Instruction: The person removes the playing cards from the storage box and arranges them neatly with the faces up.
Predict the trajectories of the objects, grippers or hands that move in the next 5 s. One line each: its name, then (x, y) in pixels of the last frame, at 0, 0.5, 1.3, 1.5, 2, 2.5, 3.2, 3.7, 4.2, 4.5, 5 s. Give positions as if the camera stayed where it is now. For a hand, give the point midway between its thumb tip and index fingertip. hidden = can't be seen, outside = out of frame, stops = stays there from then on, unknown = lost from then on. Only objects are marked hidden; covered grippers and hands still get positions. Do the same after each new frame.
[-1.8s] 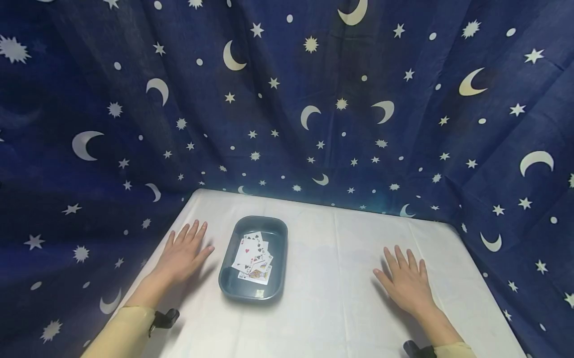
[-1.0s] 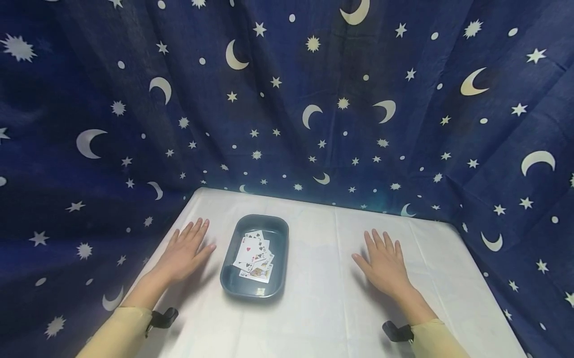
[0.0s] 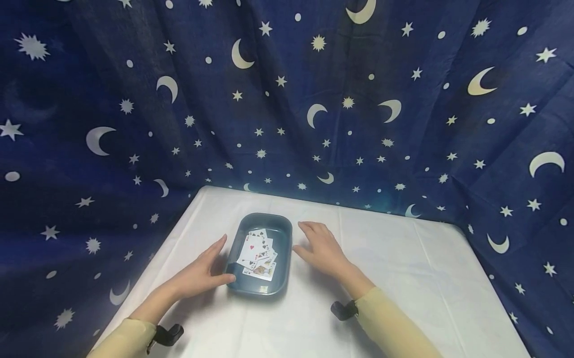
ace of hearts playing card: (252, 247) (252, 247) (251, 246) (252, 246) (252, 246) (251, 246) (251, 247) (251, 246) (251, 248) (255, 241) (305, 220)
left hand: (230, 257) (235, 268) stops
right hand: (298, 235) (271, 239) (253, 251) (254, 251) (255, 250) (255, 252) (256, 252) (254, 251) (255, 251) (259, 244) (311, 222)

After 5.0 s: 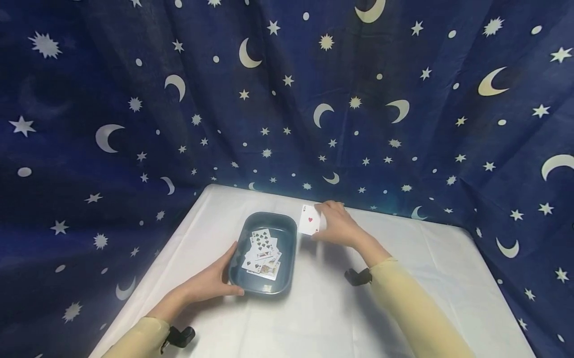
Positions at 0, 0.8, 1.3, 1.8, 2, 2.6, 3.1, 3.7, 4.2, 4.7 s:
ace of hearts playing card: (310, 220) (330, 244) stops
right hand: (316, 222) (335, 246) (334, 247) (333, 247) (333, 248) (332, 248) (332, 247) (329, 230) (275, 231) (268, 249)

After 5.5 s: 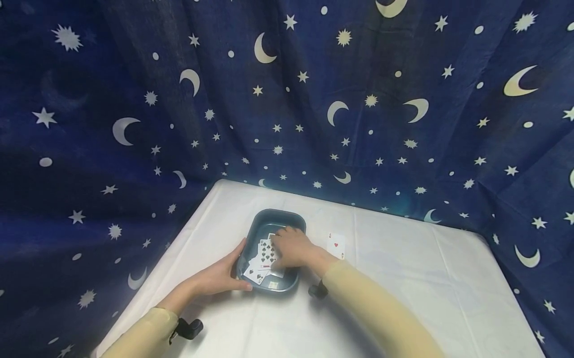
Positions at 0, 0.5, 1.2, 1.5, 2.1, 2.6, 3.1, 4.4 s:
ten of spades playing card: (267, 252) (267, 251) (266, 253) (266, 253) (267, 253) (262, 249) (263, 249) (342, 229)
right hand: (273, 254) (272, 254) (270, 253) (272, 257) (274, 258) (268, 252) (268, 253) (349, 231)

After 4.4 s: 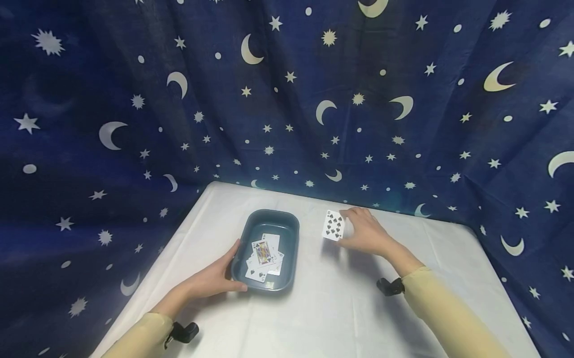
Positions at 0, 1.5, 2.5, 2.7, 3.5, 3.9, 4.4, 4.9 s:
ten of spades playing card: (334, 226) (355, 248) stops
right hand: (341, 228) (362, 252) (338, 228) (309, 229) (266, 254) stops

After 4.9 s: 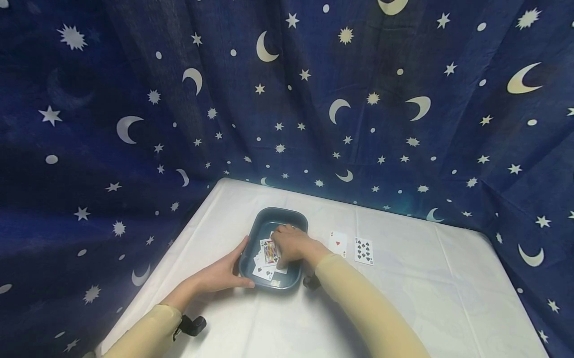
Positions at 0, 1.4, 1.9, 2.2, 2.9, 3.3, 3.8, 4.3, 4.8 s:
king of spades playing card: (271, 251) (320, 226) (376, 241) (392, 253) (391, 256) stops
right hand: (275, 255) (325, 228) (382, 244) (398, 257) (397, 261) (398, 261) (398, 261) (392, 250) (335, 234)

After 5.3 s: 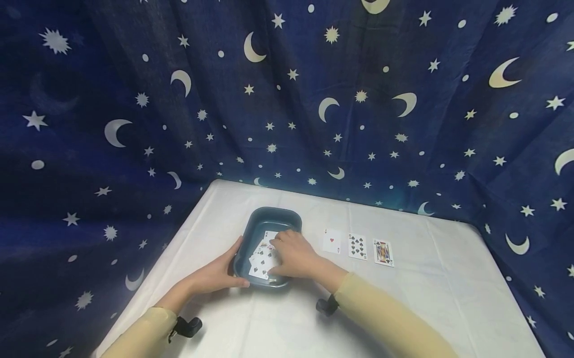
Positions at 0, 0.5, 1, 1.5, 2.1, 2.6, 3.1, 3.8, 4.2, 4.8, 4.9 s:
five of spades playing card: (263, 263) (262, 262) (262, 262) (262, 261) (263, 252) (311, 226) (383, 232) (410, 257) stops
right hand: (272, 258) (265, 266) (266, 266) (266, 266) (265, 255) (315, 227) (387, 235) (416, 260) stops

